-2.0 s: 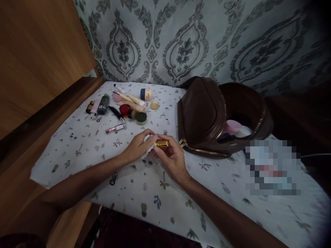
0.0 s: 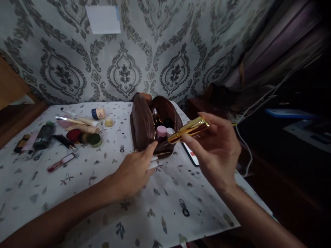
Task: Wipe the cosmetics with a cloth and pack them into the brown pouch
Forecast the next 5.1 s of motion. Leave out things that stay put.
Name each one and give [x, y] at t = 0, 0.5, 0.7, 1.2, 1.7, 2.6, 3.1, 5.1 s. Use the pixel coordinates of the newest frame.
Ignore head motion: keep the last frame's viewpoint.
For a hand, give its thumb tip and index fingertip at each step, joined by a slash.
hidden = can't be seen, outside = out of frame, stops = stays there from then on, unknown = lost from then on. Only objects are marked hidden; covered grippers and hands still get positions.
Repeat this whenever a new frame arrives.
white cloth: [154, 163] [154, 168] [153, 169] [154, 169] [152, 169] [149, 166] [95, 144] hidden
slim gold bottle: [188, 130] [172, 136] [167, 137] [164, 142] stops
left hand: [153, 166]/[158, 146] [147, 168]/[159, 150] [147, 167]/[160, 150] [150, 168]/[159, 150] [149, 169]/[159, 149] [147, 169]/[153, 145] [93, 148]/[101, 137] unknown
right hand: [180, 137]/[193, 117] [168, 140]/[168, 127] [166, 140]/[162, 131] [167, 142]/[160, 140] [167, 134]/[157, 127] [169, 136]/[156, 131] [142, 158]/[129, 160] [96, 165]/[90, 163]

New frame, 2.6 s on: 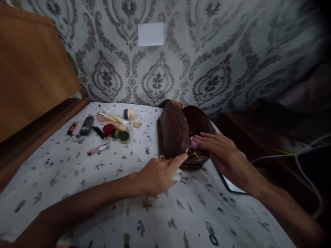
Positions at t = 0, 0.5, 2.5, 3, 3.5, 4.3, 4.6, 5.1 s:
white cloth: [177, 175] [126, 141] hidden [117, 155] [125, 145] [117, 148] [123, 144] [117, 146]
brown bottle with gold cap: [72, 128] [72, 128] hidden [121, 145] [122, 154] [119, 152] [124, 148] [124, 152]
left hand: [174, 178]/[184, 155] [124, 145]/[131, 136] unknown
right hand: [205, 149]/[190, 141] [176, 165]/[165, 163] [123, 160]/[118, 156] [126, 149]/[123, 143] [119, 162]/[120, 156] [117, 161]/[119, 151] [123, 154]/[123, 145] [122, 158]/[120, 148]

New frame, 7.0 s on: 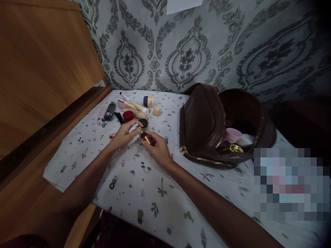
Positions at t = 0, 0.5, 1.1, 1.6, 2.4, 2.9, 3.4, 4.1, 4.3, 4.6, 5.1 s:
white cloth: [133, 129] [133, 128] [133, 129] [134, 130] [138, 136] [142, 139] [134, 137] [204, 148] [205, 144] [207, 139] [211, 140]
brown bottle with gold cap: [146, 137] [146, 137] [146, 138] [145, 139] [145, 144] [153, 136] [144, 141] [293, 143] [288, 141] [244, 139] [234, 141]
left hand: [142, 128]/[142, 127] [141, 126]/[140, 129] [142, 128]/[140, 128] [144, 129]/[141, 130] [145, 129]/[142, 134] [144, 125]/[147, 131] [141, 121]/[141, 131] [217, 134]/[221, 133] [216, 135]/[218, 135] [216, 135]/[223, 133] [215, 137]/[223, 132]
right hand: [143, 141]/[141, 133] [142, 142]/[141, 134] [142, 141]/[141, 134] [141, 143]/[139, 134] [136, 146]/[139, 142] [144, 140]/[149, 134] [141, 146]/[141, 138] [292, 142]/[294, 134] [291, 141]/[303, 132] [248, 142]/[251, 136] [230, 146]/[230, 147]

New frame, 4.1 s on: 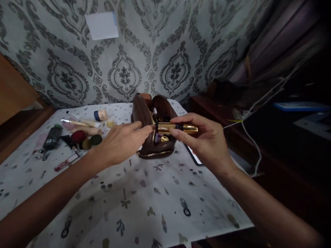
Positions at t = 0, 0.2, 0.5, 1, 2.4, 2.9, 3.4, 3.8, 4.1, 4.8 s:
white cloth: [140, 147] [140, 144] [141, 139] [145, 139] hidden hidden [108, 162] [87, 152] [47, 135] [74, 126]
brown bottle with gold cap: [176, 128] [177, 127] [164, 131] [161, 134] [160, 138] stops
left hand: [143, 134]/[149, 131] [145, 134]/[149, 133] [145, 134]/[151, 130] [146, 136]/[152, 130] [146, 138]/[154, 127] [120, 153]/[123, 142] [105, 166]/[110, 159] [85, 156]/[91, 149] [51, 139]/[52, 131] [71, 130]/[77, 122]
right hand: [167, 130]/[170, 124] [171, 128]/[176, 121] [162, 133]/[162, 129] [156, 139]/[156, 140] [167, 125]/[166, 132] [147, 171]/[143, 174] [113, 164]/[117, 172] [103, 165]/[106, 172] stops

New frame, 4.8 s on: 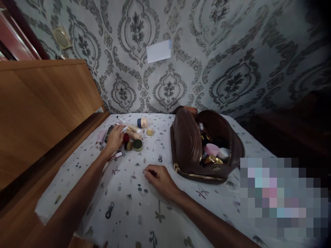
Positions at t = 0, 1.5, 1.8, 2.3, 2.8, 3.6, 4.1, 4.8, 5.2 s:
white cloth: [123, 130] [135, 123] [132, 126] [132, 149] [128, 144] [113, 146] [103, 147] [151, 169] [146, 145]
cream tube with white cap: [134, 129] [137, 124] [137, 125] [141, 153] [139, 148] [149, 138] stops
pink tube with metallic cap: [101, 136] [101, 136] [101, 136] [101, 136] [101, 136] [101, 136] [117, 141] [149, 169] [142, 176]
left hand: [121, 132]/[126, 126] [142, 124]/[134, 121] [143, 131]/[137, 130] [142, 150]/[145, 154] [137, 143]/[136, 146] [104, 140]/[100, 138] [113, 148]/[115, 142] [156, 172]/[156, 154] [149, 145]/[151, 144]
right hand: [145, 172]/[145, 179] [144, 173]/[143, 177] [147, 171]/[144, 174] [147, 159]/[147, 159] [142, 164]/[143, 162] [141, 166]/[141, 167] [144, 164]/[142, 161] [147, 165]/[143, 161] [139, 175]/[139, 169]

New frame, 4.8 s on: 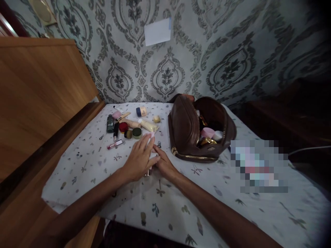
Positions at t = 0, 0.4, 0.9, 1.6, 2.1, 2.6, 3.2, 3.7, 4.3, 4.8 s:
white cloth: [153, 153] [147, 131] [144, 136] [143, 162] [124, 160] [148, 158] [127, 156] [151, 159] [133, 146] [131, 144]
pink tube with metallic cap: [151, 153] [145, 159] [149, 152] [150, 150] [139, 155] [136, 154] [143, 156] [135, 157] [139, 149] [140, 148]
left hand: [158, 155]/[157, 139] [150, 131]/[151, 131] [151, 132]/[152, 133] [139, 162]/[144, 148] [122, 159]/[129, 151] [148, 160]/[147, 147] [130, 154]/[130, 150] [150, 160]/[150, 157] [133, 124]/[135, 133] [143, 137]/[141, 136]
right hand: [149, 149]/[145, 146] [143, 158]/[142, 153] [149, 150]/[147, 146] [157, 143]/[153, 143] [148, 157]/[147, 148] [149, 161]/[146, 155] [148, 162]/[148, 156] [151, 162]/[146, 147] [139, 165]/[136, 163] [142, 164]/[146, 157]

